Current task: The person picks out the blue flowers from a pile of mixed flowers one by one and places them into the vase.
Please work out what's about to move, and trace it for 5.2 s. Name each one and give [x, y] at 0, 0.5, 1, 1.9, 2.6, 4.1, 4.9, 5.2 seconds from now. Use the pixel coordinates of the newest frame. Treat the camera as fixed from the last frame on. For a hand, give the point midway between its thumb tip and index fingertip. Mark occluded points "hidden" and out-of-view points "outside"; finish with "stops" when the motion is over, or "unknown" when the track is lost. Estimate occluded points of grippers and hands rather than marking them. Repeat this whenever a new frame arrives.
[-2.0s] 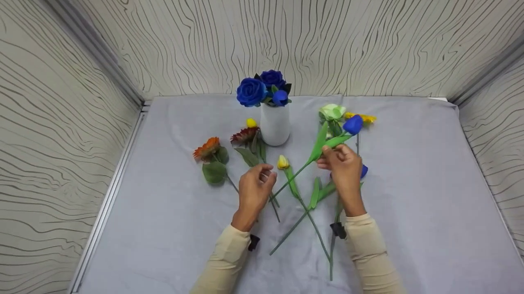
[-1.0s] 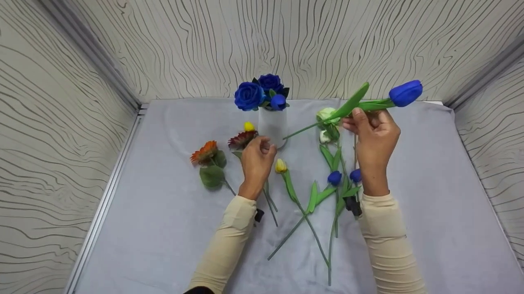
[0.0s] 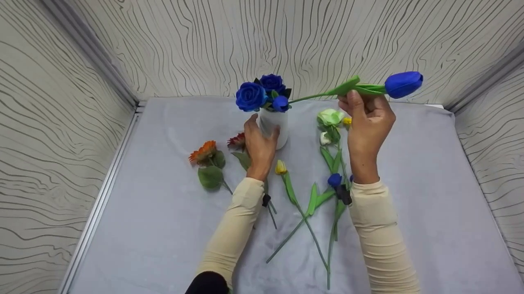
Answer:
blue tulip: [348, 89] [335, 86] [323, 79] [298, 87] [291, 92] stops
left hand: [273, 127] [275, 121] [277, 118] [276, 119] [276, 119] [273, 140] [289, 177] [295, 194]
right hand: [358, 98] [338, 94] [322, 91] [295, 107] [294, 116] [311, 154] [324, 188] [324, 200]

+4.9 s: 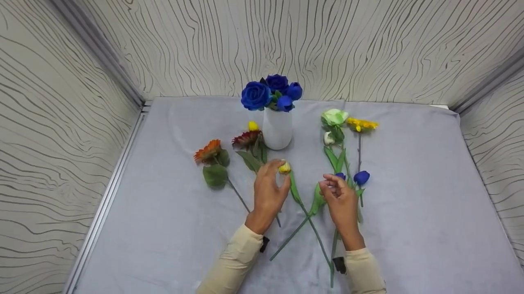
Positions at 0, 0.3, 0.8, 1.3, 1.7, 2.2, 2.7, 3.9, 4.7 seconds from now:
blue tulip: [312, 213] [312, 213] [312, 213] [312, 213] [312, 212] [312, 211] [313, 206] [339, 175] [367, 145]
left hand: [293, 176] [299, 192] [306, 216] [303, 230] [303, 232] [306, 231] [307, 225] [292, 190] [283, 163]
right hand: [328, 187] [328, 199] [327, 208] [324, 214] [322, 213] [323, 210] [328, 204] [356, 177] [385, 151]

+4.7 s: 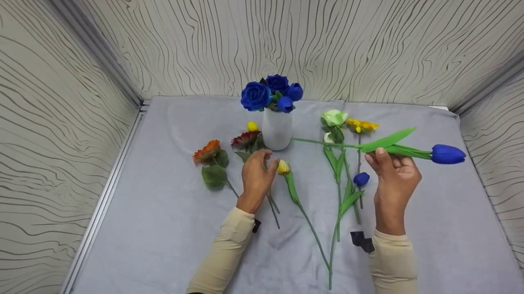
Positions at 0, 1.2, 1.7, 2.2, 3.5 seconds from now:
blue tulip: [368, 148] [364, 123] [361, 115] [350, 93] [308, 77]
left hand: [282, 164] [279, 141] [278, 128] [279, 121] [279, 121]
right hand: [386, 154] [378, 130] [373, 120] [356, 99] [309, 90]

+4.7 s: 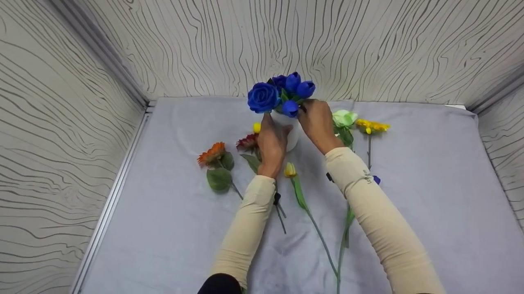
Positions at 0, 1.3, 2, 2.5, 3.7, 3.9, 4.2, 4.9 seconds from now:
left hand: [286, 123] [284, 123] [284, 124] [283, 134] [295, 173] [298, 179] [308, 191] [338, 212]
right hand: [306, 118] [300, 123] [298, 122] [294, 143] [315, 192] [319, 197] [328, 204] [361, 215]

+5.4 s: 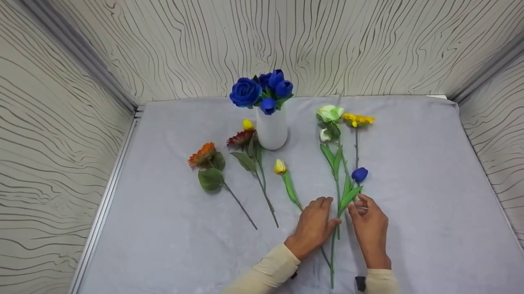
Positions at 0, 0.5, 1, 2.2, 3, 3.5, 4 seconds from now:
blue tulip: [340, 212] [340, 212] [337, 201] [334, 188] [353, 155] [356, 131] [355, 109]
left hand: [343, 215] [343, 224] [340, 227] [334, 210] [306, 180] [294, 166] [284, 153]
right hand: [360, 206] [357, 204] [351, 206] [358, 191] [379, 161] [383, 138] [382, 118]

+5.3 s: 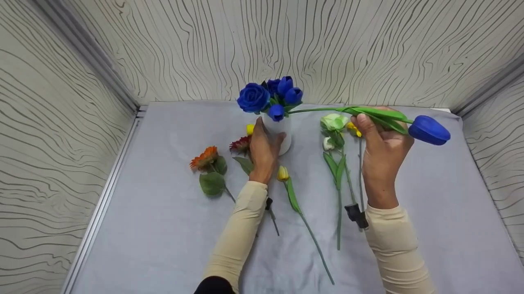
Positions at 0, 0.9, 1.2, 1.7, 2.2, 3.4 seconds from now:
blue tulip: [360, 111] [335, 99] [321, 105] [308, 109] [299, 106] [297, 106]
right hand: [369, 120] [328, 104] [313, 110] [301, 120] [300, 122] [295, 123]

